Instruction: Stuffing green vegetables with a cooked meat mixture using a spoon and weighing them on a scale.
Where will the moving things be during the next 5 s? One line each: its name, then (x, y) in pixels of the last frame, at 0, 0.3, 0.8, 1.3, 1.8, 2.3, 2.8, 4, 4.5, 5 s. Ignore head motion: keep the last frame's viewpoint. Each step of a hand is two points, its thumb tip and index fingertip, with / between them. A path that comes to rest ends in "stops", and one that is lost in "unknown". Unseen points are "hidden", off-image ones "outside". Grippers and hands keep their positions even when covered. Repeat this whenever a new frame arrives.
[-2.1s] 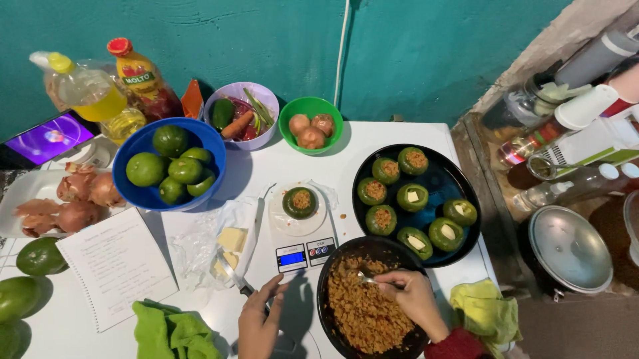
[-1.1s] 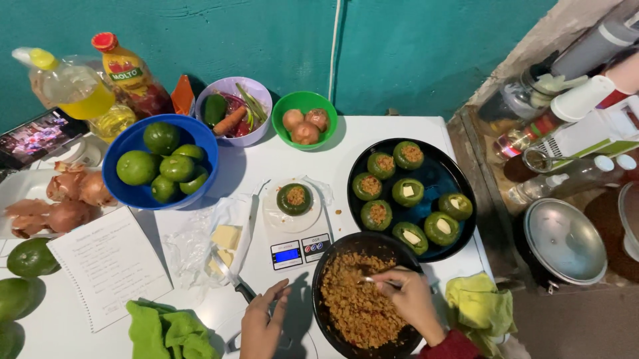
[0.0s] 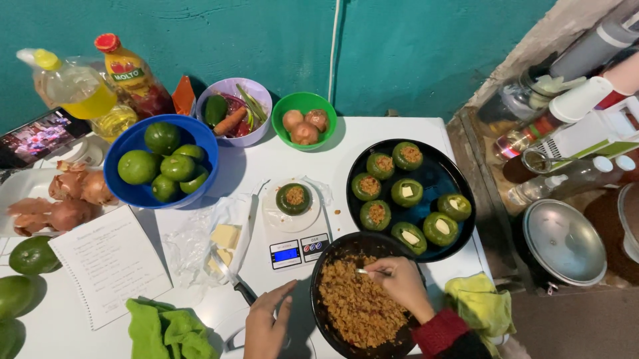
metal spoon with white handle: (369, 272) (375, 273) (372, 257) (328, 204) (319, 190) (318, 190) (322, 196) (305, 210) stops
left hand: (288, 298)/(292, 283) (290, 296)/(294, 280) (281, 287)/(283, 273) (261, 265)/(260, 248) (295, 200)/(303, 184) (295, 206)/(300, 193) (298, 209)/(300, 200) (288, 213)/(292, 192) (288, 213)/(291, 195) (289, 225)/(287, 198)
right hand: (370, 275)/(366, 270) (376, 276)/(373, 272) (375, 260)/(373, 255) (332, 207)/(330, 202) (318, 191)/(315, 189) (321, 189)/(317, 187) (329, 198)/(325, 196) (310, 222)/(306, 209) (308, 228)/(305, 216) (311, 224)/(305, 211)

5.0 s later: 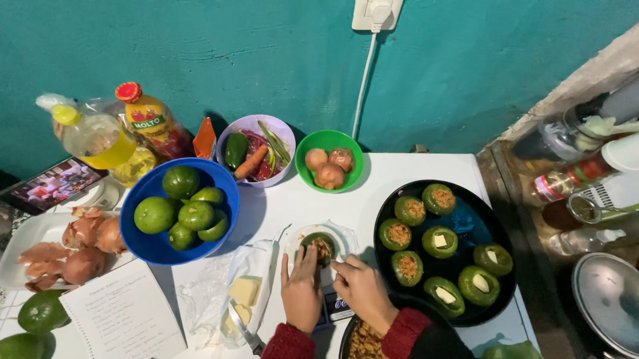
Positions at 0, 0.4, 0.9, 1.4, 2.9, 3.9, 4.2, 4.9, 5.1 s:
left hand: (314, 276)/(312, 246) (319, 273)/(315, 245) (317, 277)/(309, 248) (316, 282)/(310, 251) (316, 275)/(308, 251) (315, 267)/(307, 246) (323, 265)/(310, 246) stops

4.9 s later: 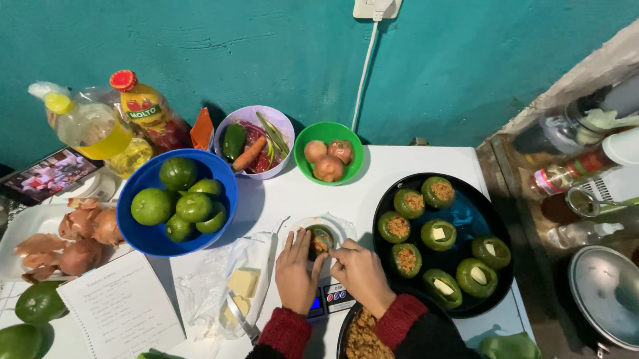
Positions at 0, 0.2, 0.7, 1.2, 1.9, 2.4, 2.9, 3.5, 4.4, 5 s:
metal spoon with white handle: (332, 251) (333, 250) (348, 255) (332, 262) stops
left hand: (324, 256)/(308, 233) (325, 259)/(303, 235) (324, 263)/(301, 235) (321, 264)/(304, 239) (311, 272)/(308, 242) (314, 271)/(307, 244) (316, 271)/(307, 247) (315, 274)/(305, 249) (315, 276)/(305, 251) (319, 269)/(306, 244)
right hand: (338, 266)/(333, 254) (340, 265)/(333, 256) (349, 270)/(348, 253) (329, 268)/(334, 253) (333, 269)/(332, 257) (332, 278)/(336, 263) (329, 269)/(332, 254) (325, 275)/(328, 261) stops

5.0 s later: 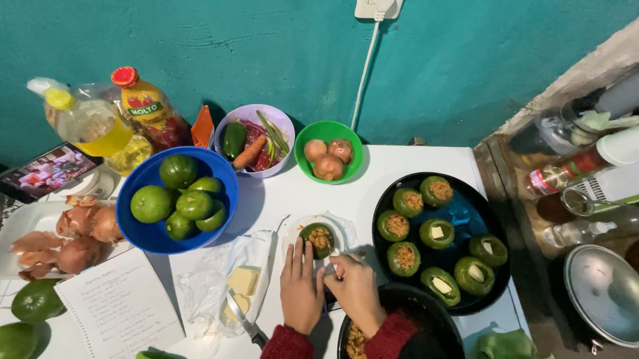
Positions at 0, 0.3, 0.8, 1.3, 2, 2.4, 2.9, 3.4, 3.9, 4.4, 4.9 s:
metal spoon with white handle: (332, 264) (333, 264) (333, 264) (333, 259) (332, 258) (334, 258) (337, 261) (352, 255) (431, 336) outside outside
left hand: (321, 269)/(308, 245) (320, 267)/(308, 242) (322, 268)/(311, 243) (318, 271)/(307, 246) (322, 274)/(314, 249) (321, 273)/(312, 248) (307, 274)/(298, 249) (298, 279)/(288, 256) (292, 326)/(284, 298) (295, 342)/(287, 312) (272, 326)/(263, 299)
right hand: (329, 275)/(333, 263) (331, 274)/(332, 259) (333, 275)/(333, 261) (333, 271)/(333, 254) (332, 266)/(332, 251) (334, 267)/(333, 251) (334, 269)/(338, 257) (351, 265)/(350, 252) (439, 354)/(431, 334) outside (437, 324)/(438, 304)

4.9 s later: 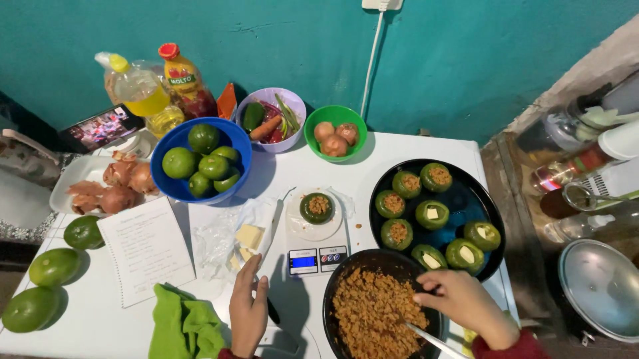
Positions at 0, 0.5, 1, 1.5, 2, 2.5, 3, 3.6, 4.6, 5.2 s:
round zucchini stuffed with meat: (316, 207) (315, 208) (323, 202) (406, 188) (470, 203) (471, 198) stops
hollow round zucchini with cheese: (482, 235) (482, 235) (482, 235) (482, 235) (482, 235) (482, 235) (482, 235) (484, 248) (340, 204) (323, 210)
left hand: (264, 279)/(258, 256) (295, 226)/(292, 198) (306, 219)/(301, 197) (386, 204)/(384, 181) (450, 210)/(443, 191) (452, 203)/(448, 187) (458, 214)/(452, 193) (508, 305)/(501, 282) (333, 307)/(339, 300) (292, 302)/(300, 293)
right hand: (416, 294)/(421, 279) (315, 226)/(329, 195) (317, 212)/(326, 196) (418, 177)/(411, 179) (486, 188)/(471, 195) (483, 184)/(469, 191) (486, 208)/(484, 196) (475, 249)/(477, 235) (341, 194)/(338, 197) (335, 208)/(340, 206)

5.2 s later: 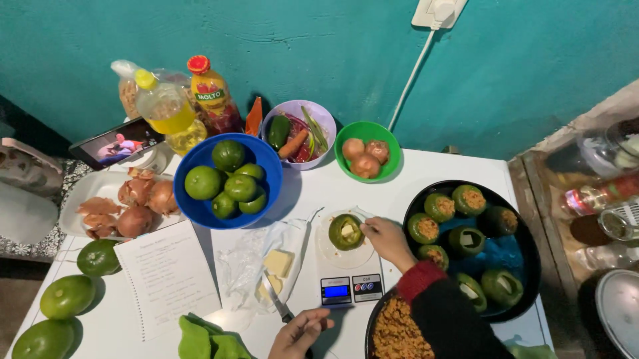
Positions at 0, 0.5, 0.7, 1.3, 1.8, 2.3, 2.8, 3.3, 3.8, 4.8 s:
bright green cloth: (212, 340) (212, 340) (212, 340) (212, 340) (212, 340) (212, 340) (212, 340) (212, 340) (225, 344) (222, 342)
left hand: (317, 325)/(324, 314) (329, 332)/(334, 321) (354, 344)/(350, 318) (345, 343)/(339, 322) (359, 272)/(367, 263) (386, 268)/(402, 261) (359, 264)/(386, 248) (260, 337)/(244, 317) outside/(201, 351) (294, 339)/(284, 323)
right hand: (363, 227)/(367, 224) (474, 333)/(488, 331) outside outside/(460, 357) outside outside outside (534, 343)/(539, 335) (473, 312)/(465, 290) (409, 285)/(413, 271)

